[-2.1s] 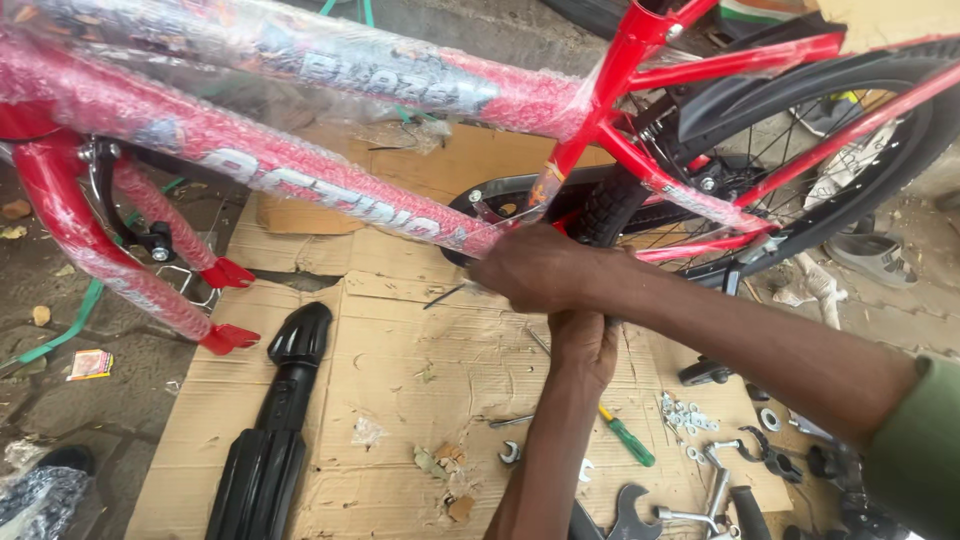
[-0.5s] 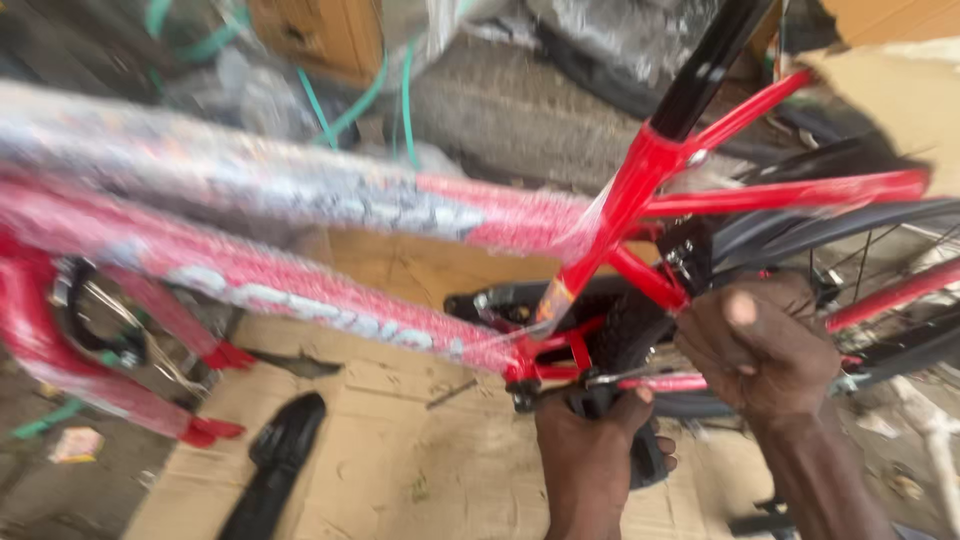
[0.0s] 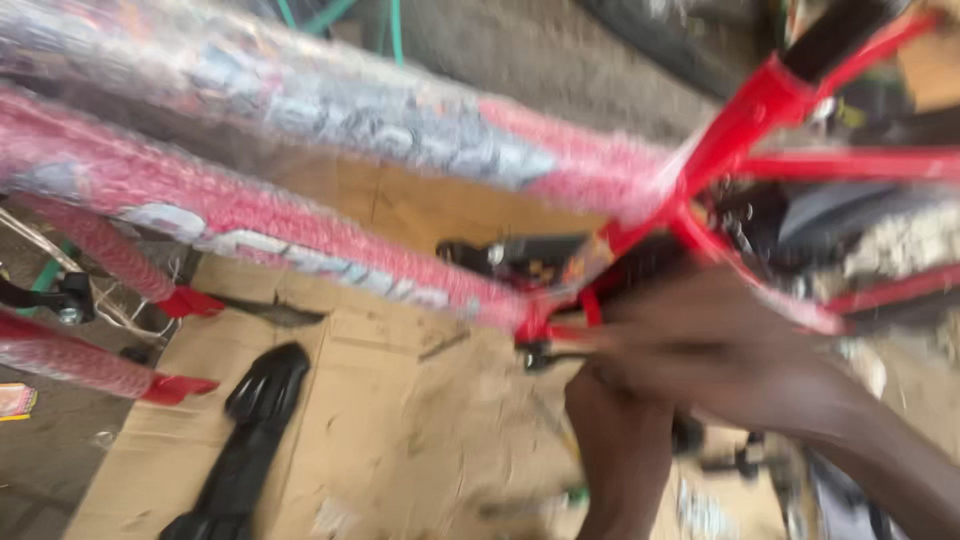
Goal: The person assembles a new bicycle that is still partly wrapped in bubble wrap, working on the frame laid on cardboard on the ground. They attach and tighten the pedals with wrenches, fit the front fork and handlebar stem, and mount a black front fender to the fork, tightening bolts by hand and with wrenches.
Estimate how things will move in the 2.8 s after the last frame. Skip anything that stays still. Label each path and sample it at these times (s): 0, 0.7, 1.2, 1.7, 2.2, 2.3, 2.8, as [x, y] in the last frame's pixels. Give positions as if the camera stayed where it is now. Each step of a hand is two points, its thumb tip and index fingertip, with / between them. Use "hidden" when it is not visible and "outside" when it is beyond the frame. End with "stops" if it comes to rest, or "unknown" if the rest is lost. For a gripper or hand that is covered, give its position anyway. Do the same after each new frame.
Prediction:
black pedal: [651, 382] [680, 369] [671, 368] [659, 359] [627, 370] [606, 365] [805, 383]
silver open-end wrench: [644, 345] [570, 350] [572, 355] [556, 352] [535, 488] [615, 473] outside
black plastic fender: [240, 465] [240, 465] [240, 465] [240, 465] [240, 465] [240, 465] [219, 504]
left hand: [672, 361]/[639, 353] [662, 369]/[666, 369] [663, 364]/[678, 377] [667, 363]/[664, 362] [640, 374]/[640, 366] [599, 391]/[603, 390] [334, 408]/[281, 396]
right hand: [611, 323]/[675, 360] [460, 374]/[469, 375] [452, 385]/[458, 381] [416, 393]/[438, 378] outside outside outside

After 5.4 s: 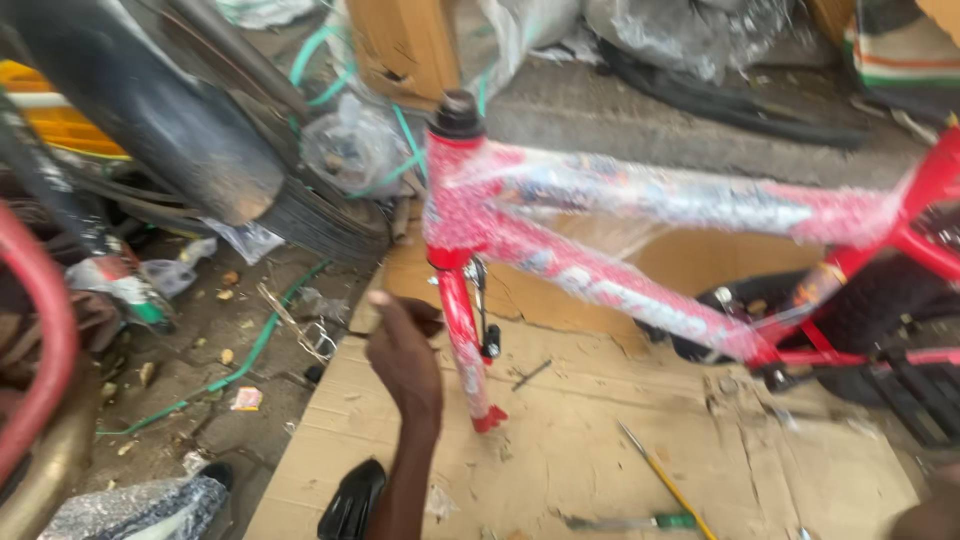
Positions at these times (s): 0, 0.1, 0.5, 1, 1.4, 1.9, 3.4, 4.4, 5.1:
red bubble-wrapped bicycle frame: [622, 295] [622, 295] [620, 282] [657, 272] [651, 312] [658, 322] [750, 296] [764, 313] [843, 366]
red front fork: [465, 342] [465, 342] [462, 321] [512, 297] [491, 329] [473, 345] [594, 348] [588, 366] [582, 371]
black brake caliper: [483, 307] [483, 307] [483, 307] [466, 296] [452, 288] [439, 284] [576, 330] [568, 314] [552, 320]
left hand: [388, 283]/[428, 301] [379, 245]/[419, 260] [456, 222]/[481, 210] [406, 196]/[445, 233] [408, 279]/[436, 300] [460, 290]/[459, 326] [581, 279]/[612, 300] [553, 277]/[560, 307] [578, 349]/[557, 291]

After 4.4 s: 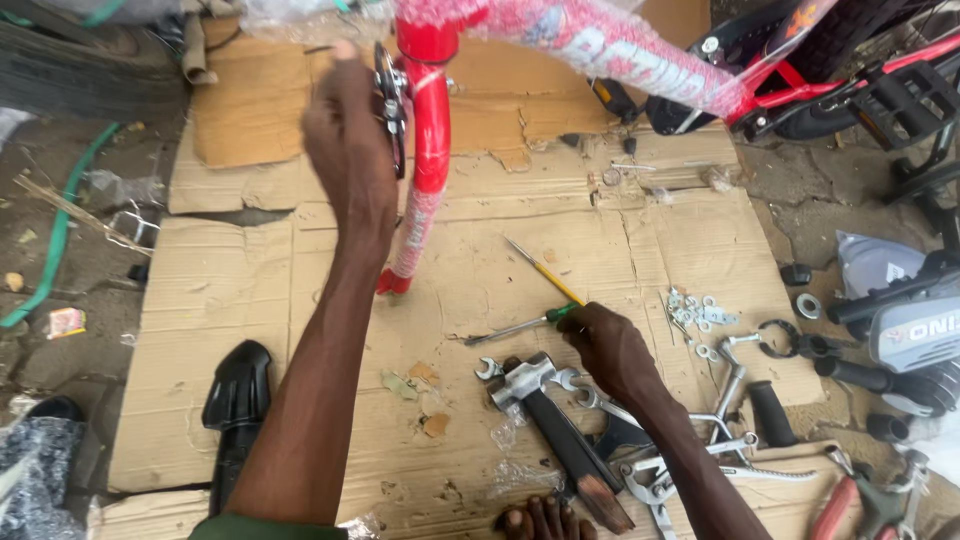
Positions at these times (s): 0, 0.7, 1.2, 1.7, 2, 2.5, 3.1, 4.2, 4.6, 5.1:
red bubble-wrapped bicycle frame: [615, 48] [698, 98] [599, 44] [611, 36] [611, 38] [618, 48] stops
silver ring spanner: hidden hidden hidden [547, 227] [528, 156] [492, 163] [483, 181] [494, 199] [505, 273] [505, 273]
black brake caliper: [391, 108] [369, 118] [385, 124] [415, 123] [415, 124] [417, 118] stops
left hand: [346, 50]/[384, 102] [408, 150]/[373, 79] [341, 97]/[349, 46] [395, 42]/[439, 88] [398, 43]/[440, 89] [398, 43]/[443, 94] [399, 49]/[434, 101] [399, 45]/[422, 109] [396, 43]/[431, 96] [395, 46]/[435, 93]
right hand: [570, 335]/[568, 329] [651, 393]/[647, 379] [703, 475]/[681, 449] [532, 220]/[528, 192] [493, 136]/[485, 133] [478, 144]/[467, 120] [478, 144]/[480, 129] [485, 144]/[474, 143] [461, 66]/[439, 67] [467, 77]/[448, 78]

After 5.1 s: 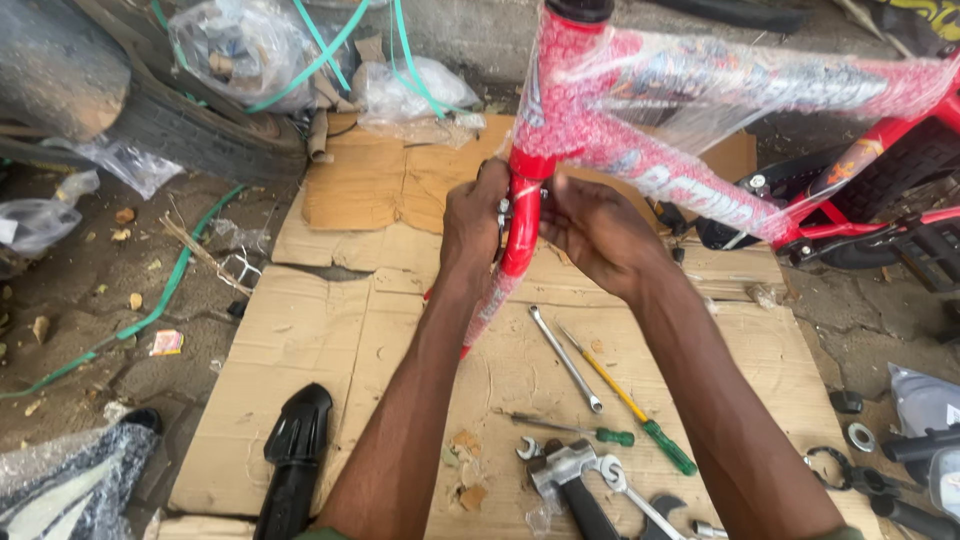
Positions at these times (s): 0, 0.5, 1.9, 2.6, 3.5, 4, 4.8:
red front fork: [513, 262] [514, 263] [499, 244] stops
silver ring spanner: [566, 359] [566, 359] [566, 359] [566, 359] [561, 356] [560, 356] [545, 347]
black brake caliper: [504, 214] [501, 216] [425, 228] [456, 337] [434, 328] [411, 326] [453, 327]
small silver nut: [545, 192] [545, 205] hidden [539, 409] stops
left hand: [500, 163]/[522, 199] [502, 161]/[524, 200] [431, 180]/[443, 197] [472, 302]/[483, 311] [440, 277]/[448, 297] [387, 276]/[416, 324] [473, 330]/[459, 333]
right hand: [551, 190]/[534, 188] [545, 217]/[540, 216] [540, 417]/[536, 406] [496, 316]/[486, 307] [509, 327]/[502, 303] [569, 380]/[574, 363] [543, 352]/[525, 341]

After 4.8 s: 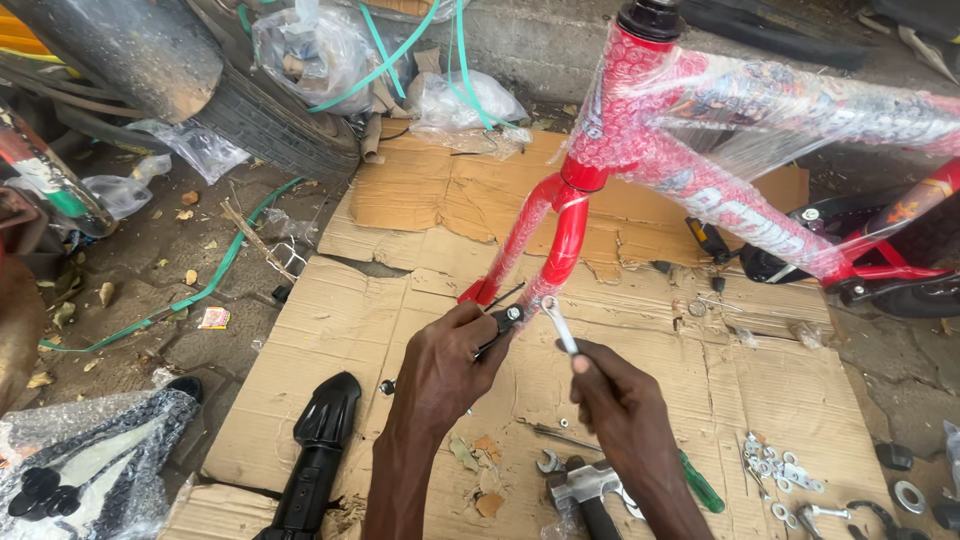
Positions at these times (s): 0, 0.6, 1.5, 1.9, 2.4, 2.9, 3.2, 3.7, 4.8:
silver ring spanner: [578, 360] [523, 398] [692, 274] [603, 330] [596, 356] [572, 424] [637, 355] [634, 346] [587, 415]
black brake caliper: [487, 330] [481, 314] [504, 323] [526, 308] [523, 327] [514, 342] [513, 345] [516, 340] [483, 331]
left hand: [508, 335]/[494, 337] [494, 335]/[486, 334] [521, 331]/[526, 312] [531, 312]/[515, 303] [557, 342]/[533, 300] [552, 344]/[536, 307] [547, 353]/[540, 320] [562, 345]/[545, 303] [551, 340]/[543, 310]
right hand: [575, 365]/[557, 352] [520, 355]/[502, 373] [631, 295]/[622, 281] [551, 322]/[552, 297] [557, 355]/[557, 323] [566, 371]/[543, 398] [591, 356]/[579, 353] [597, 342]/[596, 338] [569, 355]/[560, 390]

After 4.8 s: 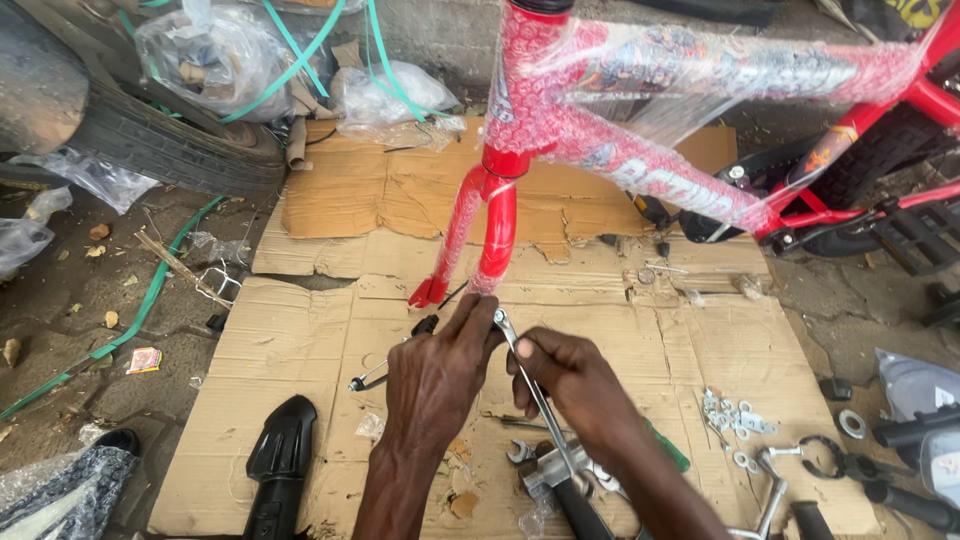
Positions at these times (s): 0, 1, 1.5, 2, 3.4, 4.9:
silver ring spanner: [542, 402] [535, 372] [557, 346] [564, 340] [500, 415] [471, 450]
left hand: [497, 332]/[485, 303] [497, 328]/[477, 307] [485, 328]/[467, 295] [495, 329]/[476, 313] [366, 290]/[422, 294] [352, 306]/[405, 322]
right hand: [518, 343]/[514, 380] [522, 335]/[511, 375] [521, 331]/[521, 355] [528, 321]/[547, 353] [482, 338]/[464, 354] [469, 379]/[449, 415]

